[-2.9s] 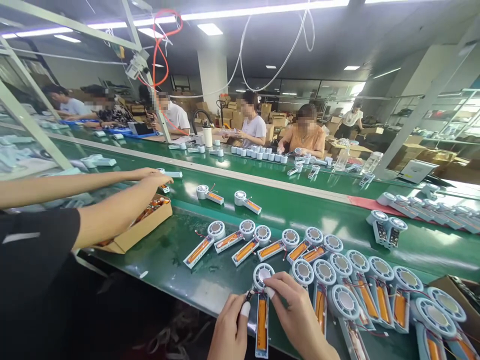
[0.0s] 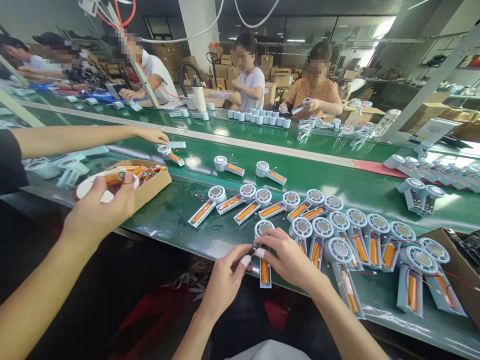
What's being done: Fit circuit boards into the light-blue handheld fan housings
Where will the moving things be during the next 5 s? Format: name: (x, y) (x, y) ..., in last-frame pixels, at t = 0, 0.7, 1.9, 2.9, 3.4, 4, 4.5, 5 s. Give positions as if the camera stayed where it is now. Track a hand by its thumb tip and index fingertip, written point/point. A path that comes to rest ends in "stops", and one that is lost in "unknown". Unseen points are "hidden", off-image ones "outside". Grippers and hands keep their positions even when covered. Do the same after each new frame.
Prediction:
light-blue handheld fan housing: (265, 251) (263, 256) (265, 250) (267, 254) (267, 252) (258, 265) (255, 259) hidden
black circuit board: (250, 254) (245, 263) hidden (240, 268) (251, 264) (290, 284) (278, 280) (267, 276)
left hand: (247, 258)/(253, 246) (238, 272)/(260, 259) (246, 270)/(257, 255) (250, 263)/(260, 260) (239, 260)/(249, 245) (267, 265)/(267, 254) (253, 252)/(254, 251) unknown
right hand: (264, 248)/(254, 246) (262, 251)/(258, 251) (262, 256)/(258, 265) (264, 256)/(256, 263) (260, 254)/(256, 254) (276, 265)/(272, 262) (276, 256)/(272, 259) (261, 273)/(274, 300)

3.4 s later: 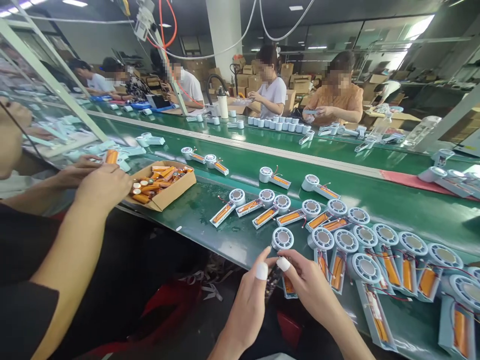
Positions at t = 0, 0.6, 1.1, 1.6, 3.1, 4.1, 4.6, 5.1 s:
light-blue handheld fan housing: (286, 258) (278, 270) (274, 263) hidden (283, 263) (280, 258) (276, 247) (273, 238)
black circuit board: (270, 268) (312, 293) (299, 287) (287, 281) (298, 286) (281, 275) (275, 256) (271, 243)
left hand: (259, 261)/(268, 248) (288, 270)/(286, 259) (272, 256)/(273, 255) unknown
right hand: (280, 259)/(274, 258) (298, 272)/(292, 268) (296, 263)/(291, 265) (281, 277)/(293, 308) (295, 293)/(292, 267) (281, 292)/(283, 256) unknown

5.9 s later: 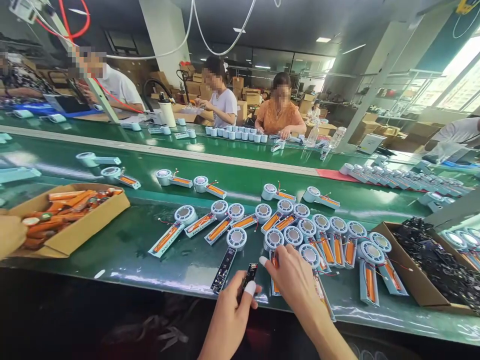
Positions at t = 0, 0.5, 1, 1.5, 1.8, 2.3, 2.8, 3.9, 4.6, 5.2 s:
light-blue handheld fan housing: (275, 256) (276, 259) (272, 267) (268, 278) (268, 277) (264, 279) stops
left hand: (253, 283)/(256, 281) (259, 275)/(258, 278) (259, 276)/(260, 276) (264, 276)/(260, 276) (260, 274)/(256, 277) (251, 281)/(253, 291) (251, 292)/(258, 298) (248, 285)/(252, 302) (245, 288)/(249, 272) (247, 284)/(253, 278)
right hand: (273, 257)/(276, 261) (280, 264)/(276, 266) (275, 267)/(268, 269) (271, 279)/(264, 282) (269, 281)/(261, 277) (266, 279)/(259, 282) (264, 279)/(258, 283) (279, 279)/(271, 272) (266, 268)/(261, 261) (262, 280)/(254, 278)

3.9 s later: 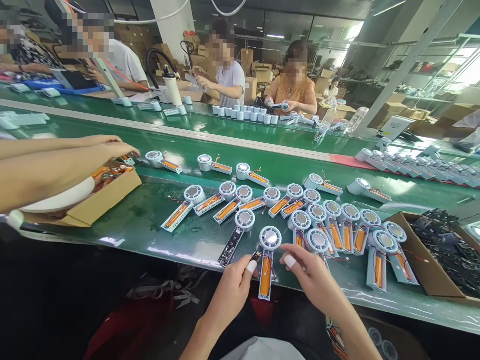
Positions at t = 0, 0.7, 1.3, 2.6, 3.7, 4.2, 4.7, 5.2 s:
black circuit board: (255, 260) (253, 259) (251, 261) (247, 265) (249, 258) (247, 260) hidden hidden
left hand: (254, 261)/(257, 277) (252, 264)/(256, 250) (254, 261)/(260, 256) (253, 264)/(258, 253) (246, 264)/(257, 246) (239, 271)/(262, 251) (243, 274)/(265, 256) (245, 272)/(261, 253)
right hand: (285, 258)/(277, 251) (273, 247)/(268, 241) (269, 258)/(261, 255) (268, 255)/(259, 256) (279, 266)/(268, 271) (275, 261)/(271, 266) (272, 256)/(268, 250) (269, 257)/(263, 259)

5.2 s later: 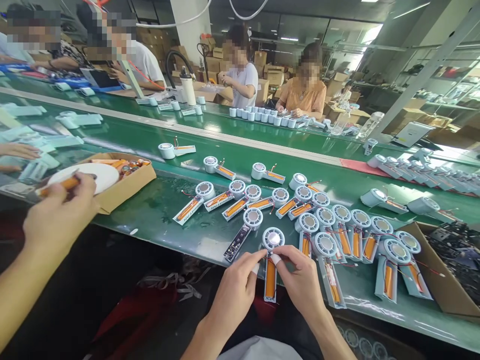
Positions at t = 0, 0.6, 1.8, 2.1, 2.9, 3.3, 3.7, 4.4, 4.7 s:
light-blue handheld fan housing: (271, 260) (271, 261) (272, 261) (272, 258) (268, 253) (272, 254) (263, 250) (267, 253) (273, 257)
black circuit board: hidden (253, 268) (260, 260) (280, 275) (290, 283) (289, 272) (291, 279) (276, 284) (288, 281)
left hand: (252, 268)/(268, 251) (257, 269)/(266, 257) (259, 265)/(276, 259) (274, 283)/(283, 256) (271, 257)/(271, 250) (276, 267)/(273, 250) (266, 255)/(265, 244) (267, 253)/(268, 246) (272, 256)/(275, 245)
right hand: (276, 255)/(270, 256) (275, 259)/(268, 262) (272, 260)/(265, 256) (277, 257)/(272, 256) (283, 259)/(282, 265) (298, 262)/(297, 268) (282, 264)/(287, 255) (264, 291)/(282, 306) (284, 255)/(282, 287)

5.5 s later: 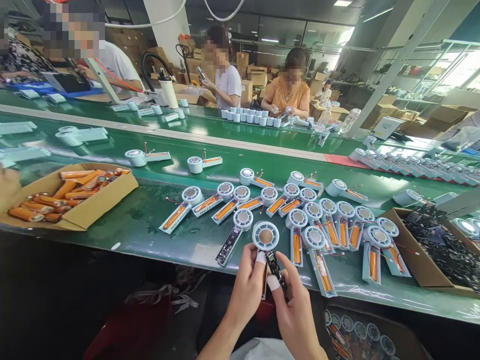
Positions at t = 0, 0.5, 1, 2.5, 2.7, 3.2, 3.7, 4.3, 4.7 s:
black circuit board: (229, 246) (229, 246) (229, 246) (232, 241) (233, 244) (238, 244) stops
light-blue handheld fan housing: (263, 257) (272, 259) (270, 274) (265, 241) (264, 242) (263, 247) (267, 243) stops
black circuit board: (277, 273) (278, 271) (275, 297) (267, 251) (266, 253) (266, 255) (269, 255) stops
left hand: (264, 251)/(266, 250) (271, 267)/(268, 251) (267, 275)/(273, 266) (230, 253)/(235, 242) (227, 255)/(234, 242) (237, 261)/(241, 241) (244, 254)/(245, 240) (228, 248)/(243, 238) (225, 248)/(242, 238)
right hand: (270, 280)/(274, 255) (280, 288)/(276, 258) (275, 320)/(275, 270) (275, 269)/(266, 251) (272, 274)/(265, 254) (270, 273)/(265, 248) (277, 267)/(267, 246) (284, 260)/(270, 245) (283, 260)/(270, 245)

